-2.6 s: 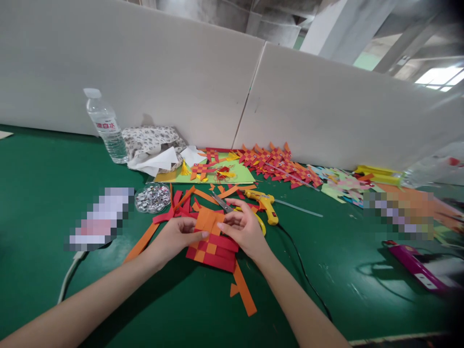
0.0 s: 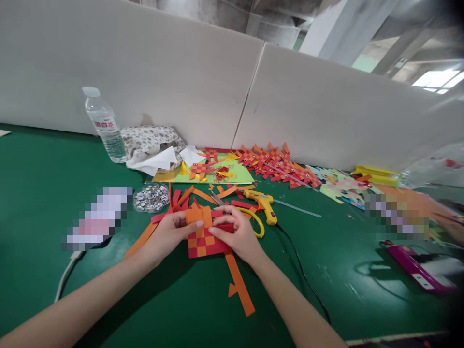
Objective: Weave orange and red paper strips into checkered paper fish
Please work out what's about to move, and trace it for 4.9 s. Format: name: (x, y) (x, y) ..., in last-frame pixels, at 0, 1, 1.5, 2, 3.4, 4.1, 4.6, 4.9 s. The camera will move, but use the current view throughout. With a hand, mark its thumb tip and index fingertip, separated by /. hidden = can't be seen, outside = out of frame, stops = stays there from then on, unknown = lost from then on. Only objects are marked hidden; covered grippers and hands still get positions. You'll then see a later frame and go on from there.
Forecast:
orange and red woven paper piece: (204, 233) (201, 232) (200, 228) (198, 228) (189, 212) (206, 228) (213, 223) (213, 218)
orange paper strip: (240, 284) (240, 284) (240, 284) (240, 284) (225, 250) (211, 212) stops
small orange triangular paper scrap: (232, 290) (232, 290) (232, 290) (232, 290) (218, 262) hidden hidden hidden
right hand: (211, 229)/(216, 211) (212, 226)/(219, 210) (216, 224)/(224, 207) (216, 224)/(223, 208) (235, 286)/(216, 264) (219, 230)/(222, 211) (225, 228)/(232, 210) (227, 225)/(236, 208)

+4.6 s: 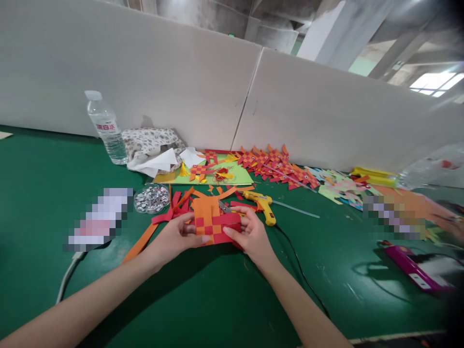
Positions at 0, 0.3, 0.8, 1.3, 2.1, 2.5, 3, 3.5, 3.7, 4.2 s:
orange and red woven paper piece: (212, 223) (213, 219) (213, 223) (208, 243) (206, 245) (204, 243) (206, 248) (210, 247) (210, 244) (205, 235)
left hand: (211, 235)/(203, 217) (204, 228)/(198, 211) (203, 227)/(198, 214) (211, 238)/(214, 228) (210, 235)/(215, 228) (208, 234)/(210, 227) (210, 238)/(210, 231) (211, 241)/(213, 233) (212, 240)/(212, 225) (208, 233)/(207, 224)
right hand: (224, 229)/(232, 211) (226, 225)/(235, 209) (224, 228)/(233, 210) (216, 234)/(223, 214) (215, 235)/(220, 218) (216, 239)/(222, 214) (218, 242)/(222, 216) (217, 253)/(218, 221) (217, 246)/(219, 218) (221, 246)/(223, 214)

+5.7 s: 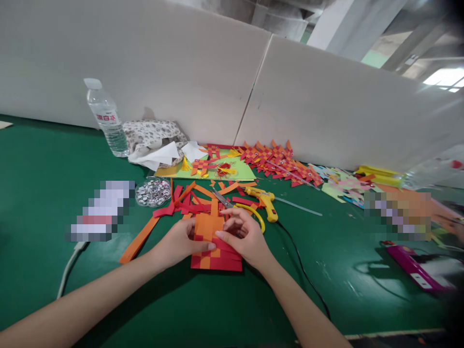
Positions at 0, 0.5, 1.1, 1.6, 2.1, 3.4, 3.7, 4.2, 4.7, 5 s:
orange and red woven paper piece: (213, 246) (213, 250) (220, 248) (221, 253) (221, 257) (223, 255) (223, 254) (224, 253) (216, 223) (218, 224)
left hand: (219, 247)/(218, 232) (217, 250)/(220, 231) (215, 233)/(213, 240) (216, 236)/(209, 245) (217, 239)/(208, 248) (215, 232)/(214, 242) (214, 233)/(214, 241) (216, 237)/(215, 241) (208, 219)/(204, 217) (209, 226)/(204, 217)
right hand: (218, 233)/(222, 215) (214, 239)/(219, 213) (219, 233)/(226, 209) (220, 231)/(227, 208) (220, 232)/(226, 209) (219, 228)/(225, 211) (219, 227)/(226, 211) (222, 224)/(227, 211) (227, 224)/(238, 200) (228, 223)/(234, 202)

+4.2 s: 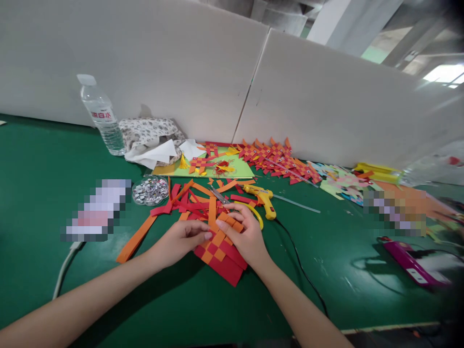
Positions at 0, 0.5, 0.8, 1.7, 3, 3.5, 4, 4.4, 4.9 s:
orange and red woven paper piece: (222, 250) (214, 221) (215, 222) (202, 239) (208, 230) (205, 235) (204, 237) (205, 238) (204, 234)
left hand: (214, 235)/(213, 239) (205, 217)/(202, 215) (207, 224)/(201, 215) (210, 227)/(213, 224) (210, 223)/(209, 212) (212, 230)/(215, 221) (210, 228)/(214, 226) (209, 227)/(210, 223) (207, 224)/(207, 220)
right hand: (220, 222)/(225, 209) (225, 222)/(236, 197) (225, 221)/(232, 200) (217, 231)/(219, 208) (216, 228)/(222, 205) (214, 230)/(221, 207) (212, 232)/(219, 209) (219, 225)/(225, 204) (218, 228)/(225, 205)

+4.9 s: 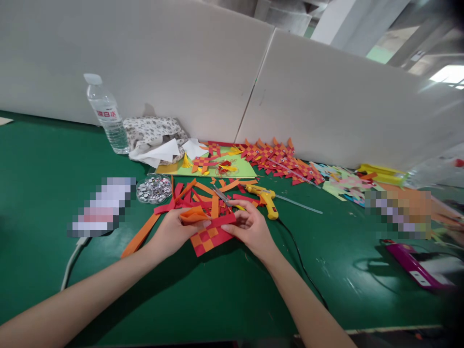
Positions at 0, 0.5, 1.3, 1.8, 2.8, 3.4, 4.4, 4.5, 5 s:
orange and red woven paper piece: (207, 233) (208, 243) (218, 235) (218, 240) (227, 280) (219, 253) stops
left hand: (211, 223)/(210, 219) (215, 232)/(216, 230) (214, 231)/(212, 225) (214, 234)/(206, 236) (201, 233)/(217, 233) (212, 247)/(213, 223) (200, 233)/(193, 231) (199, 232)/(191, 233) (193, 233)/(196, 238)
right hand: (222, 227)/(229, 205) (217, 240)/(221, 210) (220, 232)/(225, 211) (219, 237)/(223, 215) (226, 269)/(222, 247) (221, 244)/(217, 227) (217, 243)/(216, 222) (217, 243)/(217, 222) (230, 231)/(222, 228)

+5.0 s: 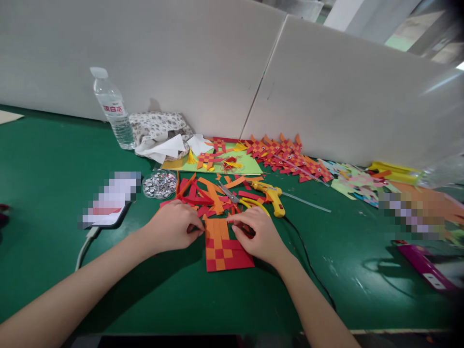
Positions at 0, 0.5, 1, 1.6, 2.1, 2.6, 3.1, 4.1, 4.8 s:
left hand: (198, 229)/(202, 234) (196, 233)/(201, 238) (205, 247)/(209, 237) (197, 234)/(206, 234) (192, 233)/(204, 235) (197, 233)/(205, 233) (202, 238)/(207, 233) (196, 231)/(203, 232) unknown
right hand: (236, 227)/(228, 225) (235, 230)/(225, 228) (228, 228)/(225, 220) (217, 240)/(213, 237) (216, 243)/(210, 244) (231, 231)/(226, 236) (231, 236)/(227, 239) (226, 246)/(214, 236) (234, 244)/(220, 240)

